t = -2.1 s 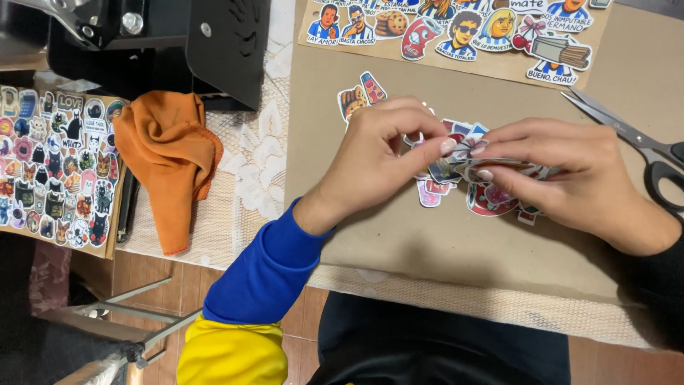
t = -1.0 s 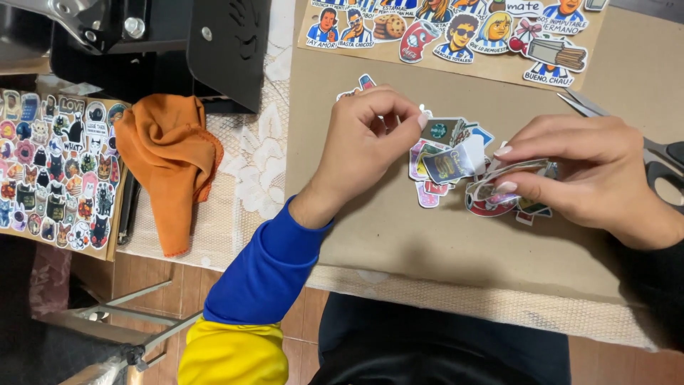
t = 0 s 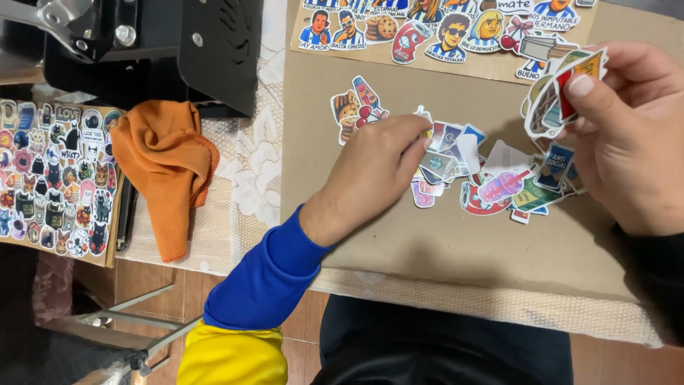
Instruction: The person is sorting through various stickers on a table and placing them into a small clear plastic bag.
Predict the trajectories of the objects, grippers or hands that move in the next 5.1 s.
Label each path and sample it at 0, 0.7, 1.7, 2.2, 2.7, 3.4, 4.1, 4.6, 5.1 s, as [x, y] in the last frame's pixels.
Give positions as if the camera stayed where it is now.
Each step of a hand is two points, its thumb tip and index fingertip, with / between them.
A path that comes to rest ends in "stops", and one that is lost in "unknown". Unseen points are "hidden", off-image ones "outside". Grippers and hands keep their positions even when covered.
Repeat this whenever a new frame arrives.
bunch of assorted stickers: [561, 94] [487, 147] [485, 144] [465, 155] [474, 165] [511, 132] [478, 161] [470, 151] hidden
green and yellow packet sticker: hidden hidden hidden [447, 147] [440, 153] [449, 176] hidden hidden hidden
round sticker with white text banner: hidden hidden [470, 148] [454, 160] [461, 169] [439, 149] [445, 171] stops
red and yellow packet sticker: [577, 81] [508, 131] [515, 130] hidden hidden [512, 131] [478, 162] [470, 151] [459, 200]
left hand: [423, 141]/[434, 128] [451, 157]/[463, 138] [454, 154]/[468, 123] [439, 142]/[444, 131] [424, 139]/[431, 127] [444, 151]/[447, 129] [453, 156]/[456, 159] [450, 151]/[450, 155] [432, 133]/[434, 137]
right hand: [572, 78]/[585, 58] [491, 142]/[492, 123] [501, 136]/[506, 122] [487, 155]/[485, 145] [489, 168]/[498, 158] [507, 130]/[508, 118] [508, 161]/[509, 152] [497, 146]/[494, 150] [467, 212]/[463, 187]

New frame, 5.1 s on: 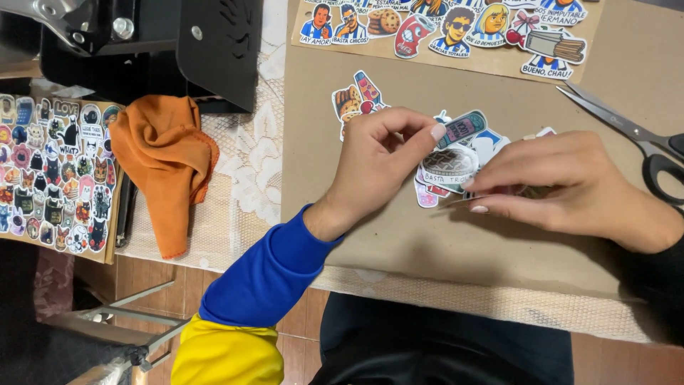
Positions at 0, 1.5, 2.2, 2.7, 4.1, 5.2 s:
red and yellow packet sticker: [466, 199] [432, 175] stops
teal and pink can sticker: [461, 128] [372, 117] stops
teal and pink can sticker: hidden hidden hidden hidden [393, 139] [367, 118]
blue Anti Social sticker: hidden [556, 163] hidden hidden [601, 155] hidden
left hand: [440, 131]/[441, 134] [470, 195]/[467, 138] [463, 216]/[480, 191] [451, 203]/[453, 198] [327, 46]/[336, 43] [451, 170]/[426, 170]
right hand: [474, 211]/[470, 186] [561, 206]/[563, 133] [497, 178]/[507, 141] [480, 198]/[481, 147] [419, 152]/[419, 161] [550, 192]/[526, 148]

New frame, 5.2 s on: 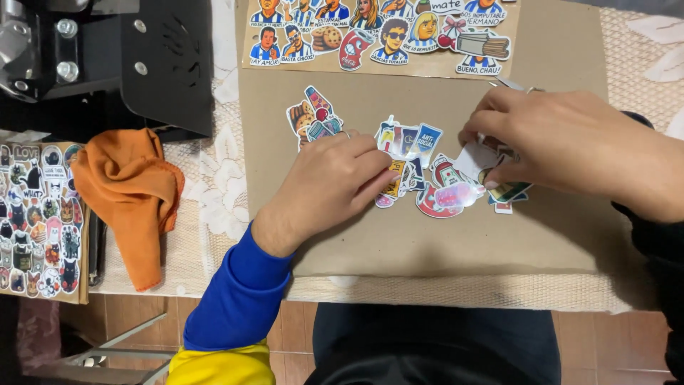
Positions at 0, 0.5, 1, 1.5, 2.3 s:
black-handled scissors: [511, 86] [511, 86] [511, 86] [511, 86] [611, 113]
blue Oreo-style sticker: [473, 159] [481, 159] [466, 133] [441, 174] [441, 174]
blue Anti Social sticker: hidden hidden hidden [545, 142] [525, 140]
left hand: [395, 172]/[374, 174] [390, 163]/[366, 169] [383, 150]/[359, 162] [370, 179]/[364, 153] [439, 233]/[434, 151]
right hand: [493, 181]/[467, 143] [492, 173]/[483, 154] [499, 144]/[465, 144] [572, 150]/[564, 120] [607, 134]/[626, 115]

